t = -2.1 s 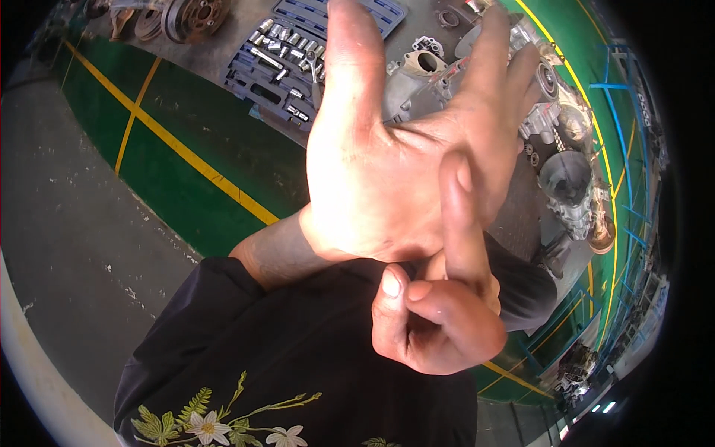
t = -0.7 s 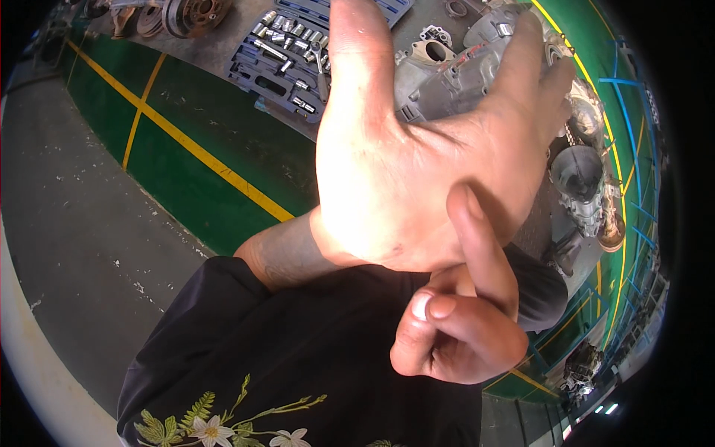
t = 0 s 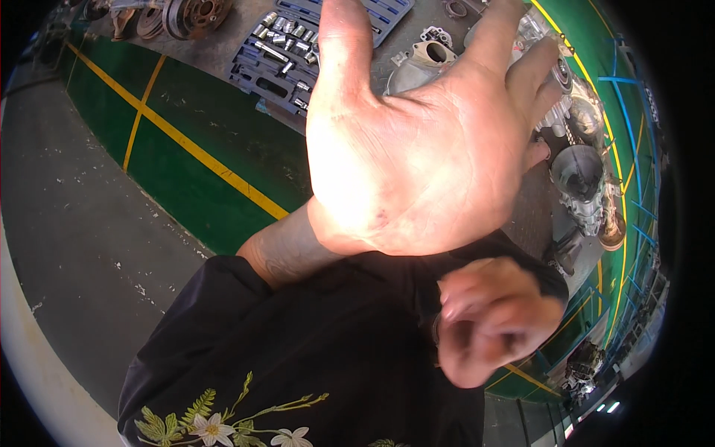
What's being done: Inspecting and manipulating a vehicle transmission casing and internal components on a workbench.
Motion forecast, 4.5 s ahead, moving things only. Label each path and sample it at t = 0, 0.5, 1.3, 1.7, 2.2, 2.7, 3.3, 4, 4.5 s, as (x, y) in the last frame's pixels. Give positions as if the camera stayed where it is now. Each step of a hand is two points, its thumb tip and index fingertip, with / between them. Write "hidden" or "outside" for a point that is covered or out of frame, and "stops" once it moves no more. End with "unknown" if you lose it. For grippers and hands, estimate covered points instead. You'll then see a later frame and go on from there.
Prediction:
right hand: (481, 350)/(490, 317) (549, 201)/(527, 105) (287, 141)/(289, 106) (271, 141)/(276, 105) (321, 171)/(349, 119) (339, 192)/(369, 130) (499, 194)/(476, 209) (511, 155)/(497, 162) (480, 113)/(484, 116)

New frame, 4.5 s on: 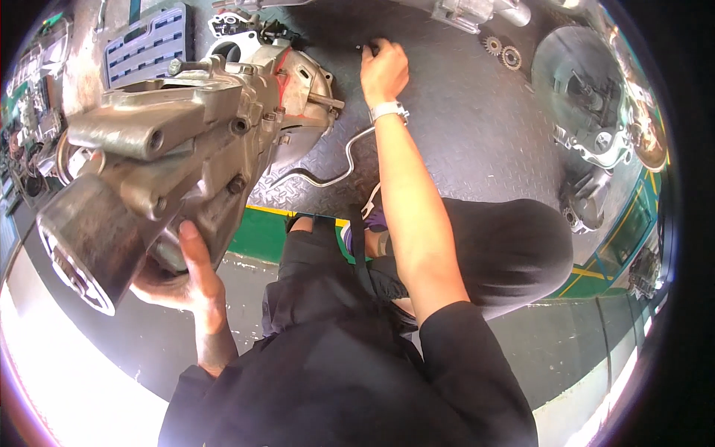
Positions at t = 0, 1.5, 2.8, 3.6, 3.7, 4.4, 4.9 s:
bent steel speed-handle wrench: (349, 160) (349, 160) (349, 160) (349, 160) (345, 170) (329, 175) (379, 316)
left hand: (181, 219)/(119, 214) (86, 246)/(101, 181) (93, 374)/(78, 397) (254, 184)/(247, 174) (280, 177)/(272, 167) (298, 227)/(292, 210) (138, 240)/(165, 251)
right hand: (365, 49)/(375, 47) (378, 153)/(372, 139) (160, 407)/(169, 431) (351, 391)/(355, 390) (344, 375)/(348, 373) (312, 201)/(313, 183) outside

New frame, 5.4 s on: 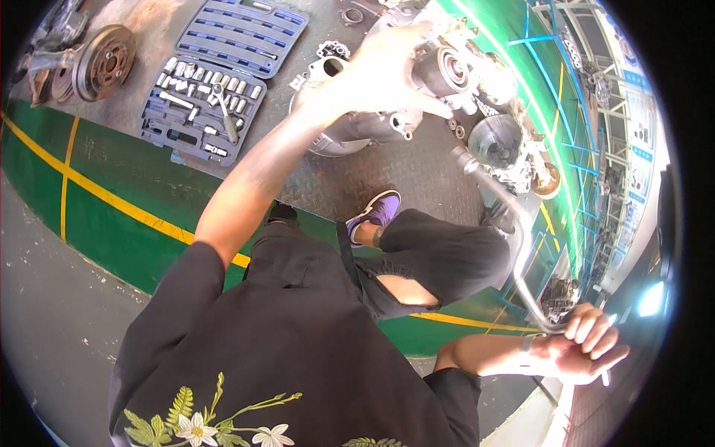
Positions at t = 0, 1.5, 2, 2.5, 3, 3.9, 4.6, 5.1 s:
bent steel speed-handle wrench: (522, 255) (552, 77) (524, 60) (517, 120) (470, 194) (461, 171) stops
left hand: (430, 97)/(422, 32) (460, 30)/(452, 36) (481, 37)/(490, 33) (386, 47)/(376, 38) (381, 51)/(368, 39) (434, 59)/(430, 25) (390, 34)/(367, 4) (426, 93)/(412, 33)
right hand: (627, 345)/(593, 353) (590, 18)/(597, 56) unknown

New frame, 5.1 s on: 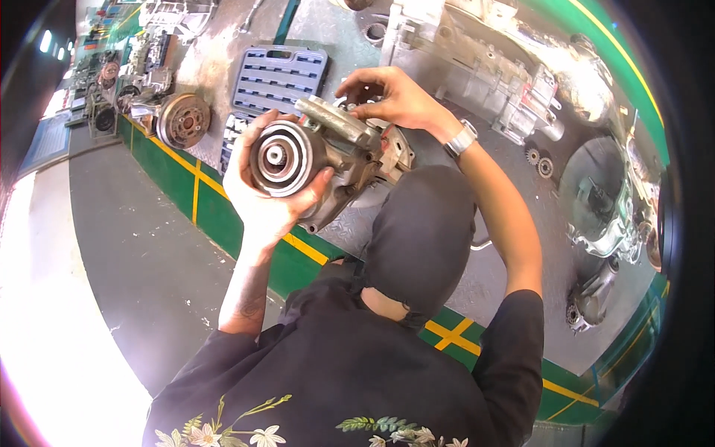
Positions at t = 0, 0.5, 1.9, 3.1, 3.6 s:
bent steel speed-handle wrench: (480, 246) (480, 246) (480, 246) (499, 274) (474, 231)
left hand: (327, 175)/(273, 109) (336, 185)/(275, 119) (330, 210)/(242, 122) (338, 203)/(267, 144) (308, 187)/(259, 139)
right hand: (354, 113)/(335, 93) (361, 111)/(338, 86) (355, 166)/(353, 113) (503, 219)/(506, 205) (444, 197)/(451, 187)

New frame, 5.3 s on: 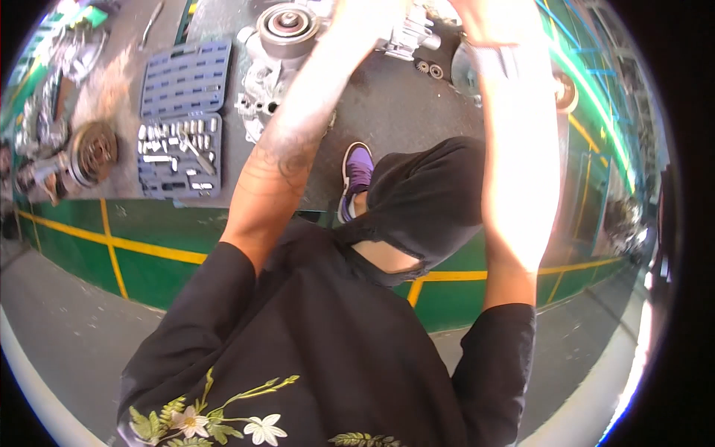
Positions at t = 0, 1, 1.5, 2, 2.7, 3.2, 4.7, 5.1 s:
bent steel speed-handle wrench: hidden hidden outside (267, 15) (286, 14) (295, 14) (302, 25) (306, 29)
left hand: outside (468, 92)/(472, 80) (378, 78)/(341, 45) (60, 170)/(105, 114) (316, 3)/(304, 26) (348, 29)/(315, 32) (357, 51)/(337, 29) (356, 46)/(337, 31)

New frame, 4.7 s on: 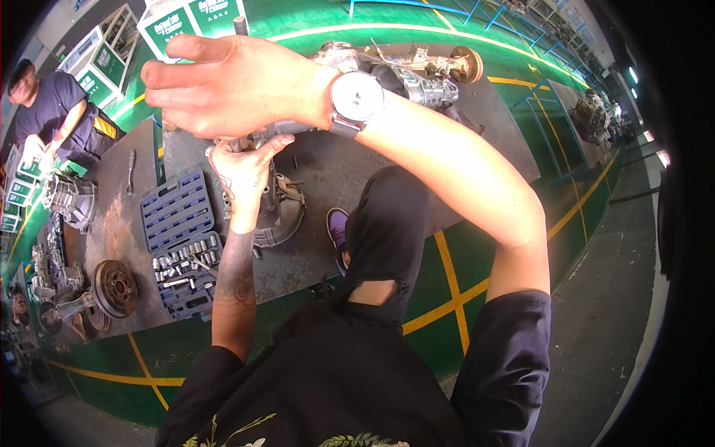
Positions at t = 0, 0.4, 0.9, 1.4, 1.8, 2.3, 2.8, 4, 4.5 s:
bent steel speed-handle wrench: (237, 134) (240, 136) (242, 135) (243, 138) (244, 136) (298, 125) (290, 84) (270, 133) (264, 70)
left hand: (278, 137)/(260, 129) (277, 134)/(261, 131) (283, 128)/(265, 126) (281, 128)/(264, 124) (283, 130)/(266, 132) (330, 124)/(313, 140) (318, 99)/(316, 103) (321, 71)/(307, 67) (255, 76)/(251, 85)
right hand: (193, 106)/(194, 100) (196, 103)/(194, 98) (194, 115)/(191, 109) (195, 116)/(190, 111) (195, 118)/(190, 111) (256, 11)/(267, 13) outside/(280, 1) (258, 6)/(282, 27) (272, 0)/(291, 18)

